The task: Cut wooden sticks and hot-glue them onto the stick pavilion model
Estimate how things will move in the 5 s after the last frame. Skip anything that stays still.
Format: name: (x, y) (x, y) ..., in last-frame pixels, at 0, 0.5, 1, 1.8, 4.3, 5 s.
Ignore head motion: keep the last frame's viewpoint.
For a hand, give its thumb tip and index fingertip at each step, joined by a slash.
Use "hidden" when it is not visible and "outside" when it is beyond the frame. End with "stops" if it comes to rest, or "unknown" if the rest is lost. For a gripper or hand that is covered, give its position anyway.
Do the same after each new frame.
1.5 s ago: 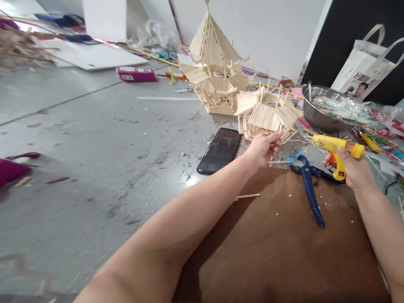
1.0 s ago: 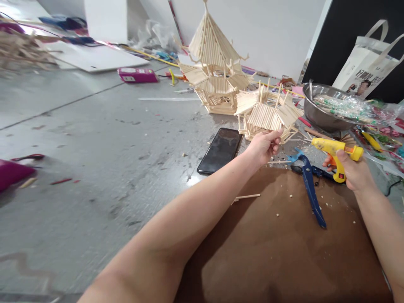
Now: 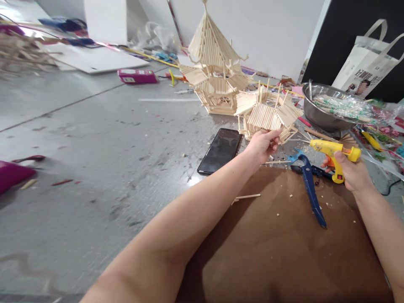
yellow hot glue gun: (335, 153) (335, 154) (335, 153) (334, 155) (355, 155) (355, 154)
short wooden stick: hidden hidden hidden hidden (240, 161) (242, 139)
left hand: (282, 130)/(275, 136) (282, 131)/(275, 137) (284, 132)/(276, 137) (281, 130)/(275, 138) (242, 158)/(242, 157) (263, 160)/(264, 162)
right hand: (334, 151)/(329, 152) (334, 152)/(329, 152) (334, 152)/(329, 153) (332, 153)/(327, 152) (358, 154)/(359, 163) (360, 152)/(363, 153)

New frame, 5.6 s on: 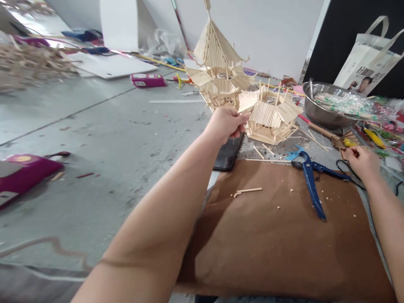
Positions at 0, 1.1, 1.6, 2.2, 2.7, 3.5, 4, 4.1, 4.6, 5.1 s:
wooden stick: hidden hidden hidden hidden (292, 153) (244, 126) (247, 126) (247, 127) (256, 124) (289, 147)
short wooden stick: (245, 114) (259, 177) stops
left hand: (248, 115)/(245, 123) (255, 155)/(260, 155) (259, 156)/(262, 158) (270, 142)/(271, 146) (283, 154)/(281, 161) (249, 125)/(246, 132) (253, 120)/(250, 128) (253, 121)/(251, 128) (257, 126)/(253, 133) (282, 158)/(275, 163)
right hand: (348, 151)/(348, 152) (345, 151)/(344, 152) (331, 145)/(330, 145) (321, 135)/(322, 136) (301, 153)/(301, 154) (299, 160)/(298, 162) (299, 161)/(298, 163) (299, 161)/(298, 163) (315, 152)/(317, 157) (325, 170)/(322, 169)

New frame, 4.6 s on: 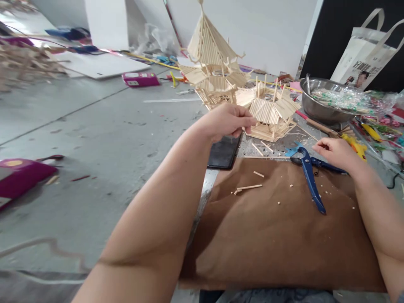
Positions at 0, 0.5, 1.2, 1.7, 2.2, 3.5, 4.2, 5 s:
blue cutting pliers: (308, 168) (309, 168) (324, 144) (342, 142) (339, 143) (326, 148) stops
wooden stick: (254, 120) (288, 143) (319, 165) (320, 156) (304, 144) (245, 116) stops
left hand: (255, 123)/(251, 130) (281, 154)/(274, 159) (315, 175)/(308, 181) (324, 168)/(312, 176) (299, 153)/(295, 163) (248, 119)/(245, 128) (249, 120)/(249, 125) (248, 120)/(248, 127)
right hand: (313, 148)/(316, 152) (324, 165)/(321, 164) (322, 155)/(323, 153) (336, 154)/(307, 152) (322, 156)/(325, 147) (317, 162)/(318, 154) stops

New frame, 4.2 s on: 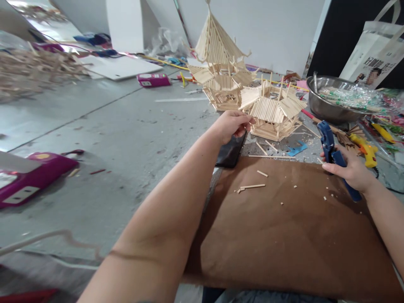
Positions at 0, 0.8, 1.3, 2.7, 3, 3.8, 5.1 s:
blue cutting pliers: (331, 150) (330, 150) (333, 149) (344, 132) (346, 149) (327, 156) (322, 157)
wooden stick: (251, 117) (251, 116) (253, 106) (322, 152) (333, 184) (312, 145) (312, 150)
left hand: (254, 119)/(254, 124) (253, 119)/(253, 125) (255, 113)/(252, 120) (317, 164)/(312, 173) (315, 183)/(314, 187) (305, 154)/(298, 166) (305, 157)/(295, 166)
right hand: (322, 165)/(323, 156) (321, 166)/(323, 156) (324, 164)/(324, 154) (354, 138)/(330, 144) (327, 151)/(334, 142) (326, 171)/(320, 144) (323, 172)/(315, 158)

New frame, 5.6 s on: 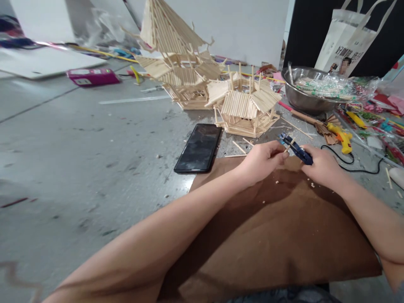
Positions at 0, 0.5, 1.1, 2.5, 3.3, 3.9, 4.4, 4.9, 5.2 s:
left hand: (287, 155)/(285, 160) (284, 152)/(280, 163) (283, 154)/(285, 160) (283, 155)/(281, 165) (281, 158)/(280, 170) (284, 156)/(282, 163) (288, 157)/(283, 168) stops

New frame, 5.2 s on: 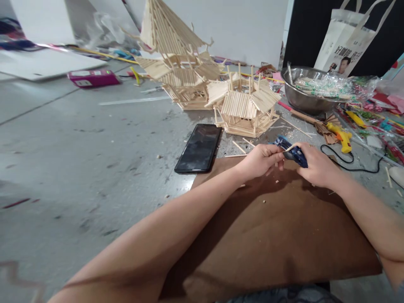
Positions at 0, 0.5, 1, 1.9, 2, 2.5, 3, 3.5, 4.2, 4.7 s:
left hand: (287, 156)/(282, 166) (285, 156)/(279, 168) (284, 158)/(282, 167) (281, 154)/(280, 159) (281, 155)/(281, 162) (278, 153)/(282, 154) (280, 155)/(279, 165) (282, 156)/(277, 167) (281, 153)/(280, 161) (286, 153)/(280, 165)
right hand: (301, 167)/(291, 153) (300, 167)/(294, 152) (300, 166)/(296, 156) (298, 164)/(297, 156) (299, 165)/(296, 153) (300, 167)/(292, 152) (300, 167)/(291, 152) (299, 166)/(294, 152) (296, 163)/(297, 160) (301, 164)/(288, 142)

